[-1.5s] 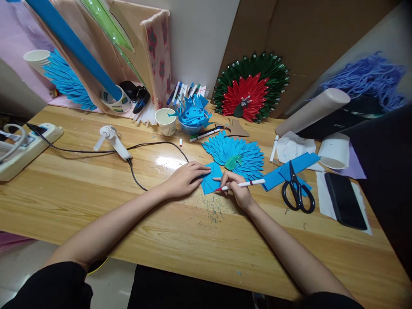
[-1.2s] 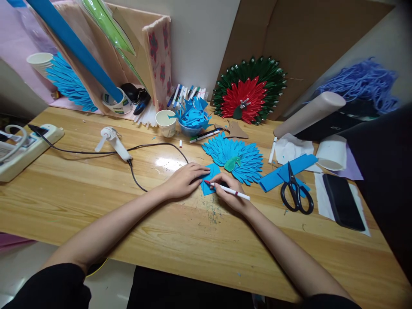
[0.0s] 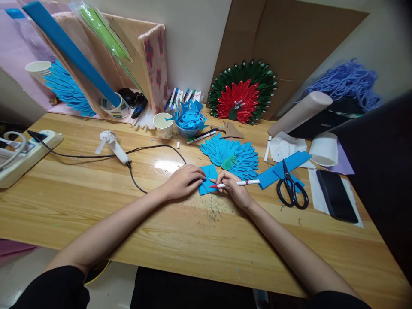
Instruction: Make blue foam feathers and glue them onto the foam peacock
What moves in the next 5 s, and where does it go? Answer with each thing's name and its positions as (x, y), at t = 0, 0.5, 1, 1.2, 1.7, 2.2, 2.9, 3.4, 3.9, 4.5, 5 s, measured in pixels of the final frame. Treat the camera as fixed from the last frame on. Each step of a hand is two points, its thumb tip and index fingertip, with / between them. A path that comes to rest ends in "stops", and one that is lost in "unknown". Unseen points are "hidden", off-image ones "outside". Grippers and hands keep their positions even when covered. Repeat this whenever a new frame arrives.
blue foam sheet with drawn outlines: (208, 179) (208, 179) (209, 179) (209, 179) (209, 179) (208, 179) (209, 179) (209, 178) (208, 181) (202, 184) (202, 186)
white marker with red tip: (236, 184) (232, 191) (231, 190) (233, 191) (237, 189) (233, 189) (240, 190) (242, 189) (243, 189) (241, 189) (231, 189)
left hand: (203, 182)/(209, 182) (210, 176)/(205, 176) (211, 175)/(205, 173) (211, 175)/(205, 173) (210, 174)/(206, 173) (209, 173)/(209, 172) (209, 172)/(210, 171) (207, 175)/(203, 165) (206, 168)/(203, 168) (205, 171)/(203, 168) (207, 175)/(209, 174)
right hand: (222, 180)/(218, 184) (217, 186)/(216, 184) (218, 185)/(216, 183) (218, 186)/(218, 187) (221, 184)/(220, 187) (219, 182)/(217, 184) (227, 184)/(222, 191) (229, 183)/(224, 190) (229, 184)/(224, 191) (225, 181)/(220, 181) (217, 184)/(217, 183)

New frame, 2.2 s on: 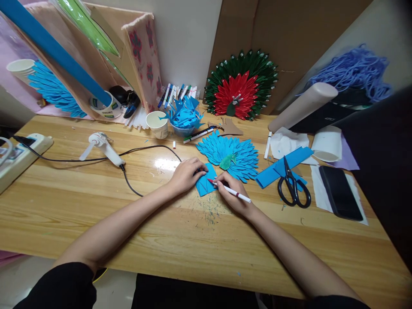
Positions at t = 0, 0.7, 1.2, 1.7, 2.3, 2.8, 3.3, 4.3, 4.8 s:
blue foam sheet with drawn outlines: (206, 180) (207, 179) (207, 178) (208, 184) (200, 187) stops
white marker with red tip: (232, 191) (239, 191) (241, 190) (242, 190) (239, 190) (229, 190) (227, 194) (232, 191) (238, 191)
left hand: (206, 173)/(207, 172) (206, 173)/(207, 172) (205, 176)/(200, 166) (203, 168)/(200, 169) (202, 172)/(201, 169) (204, 176)/(207, 175) stops
right hand: (217, 183)/(215, 185) (226, 185)/(221, 193) (228, 184)/(222, 191) (227, 186)/(222, 193) (223, 182)/(218, 182) (214, 185)/(215, 184) (214, 190)/(211, 187) (217, 186)/(218, 187) (219, 189)/(223, 192)

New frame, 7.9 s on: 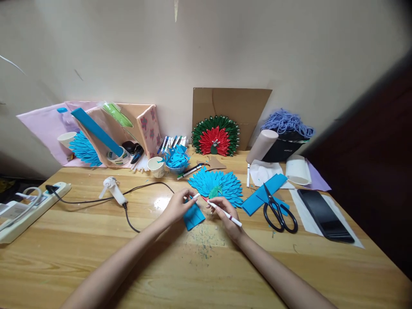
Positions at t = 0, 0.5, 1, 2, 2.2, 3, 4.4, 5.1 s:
blue foam sheet with drawn outlines: (194, 217) (194, 217) (194, 217) (194, 217) (194, 217) (194, 217) (208, 207) (249, 196)
white marker with red tip: (223, 212) (224, 216) (224, 218) (183, 178) (183, 183) (190, 183) stops
small white marker cap: (196, 197) (201, 192) (203, 191) hidden hidden hidden hidden hidden
black scissors: (276, 210) (276, 210) (276, 210) (276, 210) (276, 210) (276, 210) (274, 202) (283, 211)
left hand: (199, 197)/(199, 197) (203, 194)/(206, 195) (204, 194)/(207, 195) (183, 190)/(179, 194) (186, 188)/(178, 185) (275, 241)/(282, 241) (208, 198)/(201, 201) (251, 196)/(242, 191)
right hand: (215, 206)/(210, 202) (215, 210)/(211, 206) (214, 211)/(211, 204) (297, 202)/(309, 194) (317, 211)/(336, 206) (347, 207)/(360, 217) (267, 197)/(262, 203) (258, 203)/(267, 206)

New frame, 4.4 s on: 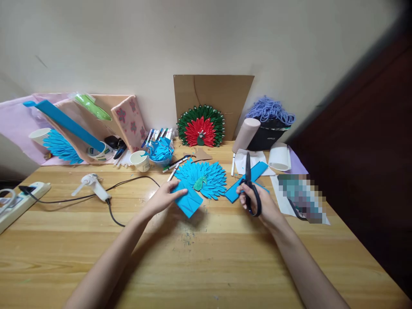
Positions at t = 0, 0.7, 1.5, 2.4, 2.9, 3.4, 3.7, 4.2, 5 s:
blue foam sheet with drawn outlines: (188, 198) (226, 186) (215, 175) (216, 176) (218, 178) (218, 177) (219, 177) (219, 177) (212, 172)
black scissors: (249, 189) (258, 197) (230, 207) (231, 208) (232, 207) (231, 204) (232, 205) (234, 204) (230, 205)
left hand: (187, 190)/(183, 192) (228, 185)/(222, 181) (224, 181)/(216, 183) (224, 181)/(217, 184) (226, 184)/(219, 185) (225, 182)/(218, 185) (226, 183)/(219, 187) (227, 184)/(219, 186) (215, 170)/(207, 178)
right hand: (242, 185)/(239, 191) (235, 191)/(244, 193) (233, 201)/(218, 210) (236, 201)/(222, 209) (234, 200)/(223, 210) (227, 200)/(224, 208) (236, 199)/(223, 209) (233, 199)/(225, 207) (230, 204)/(224, 211)

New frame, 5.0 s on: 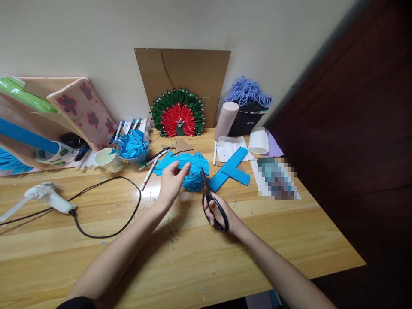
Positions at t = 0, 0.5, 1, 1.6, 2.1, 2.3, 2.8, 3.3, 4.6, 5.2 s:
blue foam sheet with drawn outlines: (189, 167) (188, 168) (188, 166) (190, 169) (190, 171) (192, 172) (194, 169) (198, 170) (204, 178) (201, 184)
left hand: (192, 164)/(185, 173) (192, 166)/(181, 175) (188, 162)/(186, 167) (192, 166)/(190, 172) (192, 166)/(185, 175) (194, 167)/(187, 176) (200, 172)/(192, 180) (204, 176)/(193, 183) (202, 179)/(197, 184) (199, 175)/(196, 182)
right hand: (209, 199)/(205, 205) (210, 198)/(205, 204) (206, 204)/(205, 207) (213, 202)/(204, 211) (215, 203)/(203, 213) (212, 203)/(203, 211) (208, 200)/(205, 208) (212, 200)/(203, 207) (221, 202)/(203, 209) (215, 204)/(207, 209)

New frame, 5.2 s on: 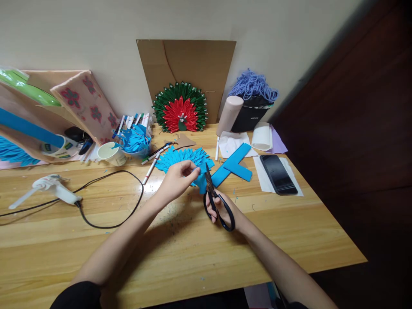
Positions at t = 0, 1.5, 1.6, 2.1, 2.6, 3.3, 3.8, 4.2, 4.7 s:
blue foam sheet with drawn outlines: (202, 179) (194, 179) (194, 179) (203, 168) (207, 180) (208, 177) (210, 181) (205, 174) (180, 150)
black scissors: (213, 196) (219, 192) (220, 192) (224, 185) (235, 181) (242, 179) (242, 181) (240, 183) (211, 200)
small blue foam feather: hidden (173, 180) (161, 186) hidden hidden (160, 187) (160, 187) (160, 187) hidden
left hand: (201, 169)/(197, 176) (173, 178)/(168, 184) (166, 179)/(162, 179) (195, 170)/(192, 170) (201, 176)/(196, 172) (205, 178)/(199, 164) (217, 183)/(215, 182) (217, 183)/(210, 182) (189, 157)/(186, 161)
right hand: (217, 198)/(208, 203) (218, 191)/(211, 196) (219, 190)/(212, 197) (226, 183)/(216, 190) (217, 181)/(225, 179) (222, 177)/(228, 178) (222, 179)/(228, 177) (220, 180)/(224, 179) (226, 197)/(201, 204)

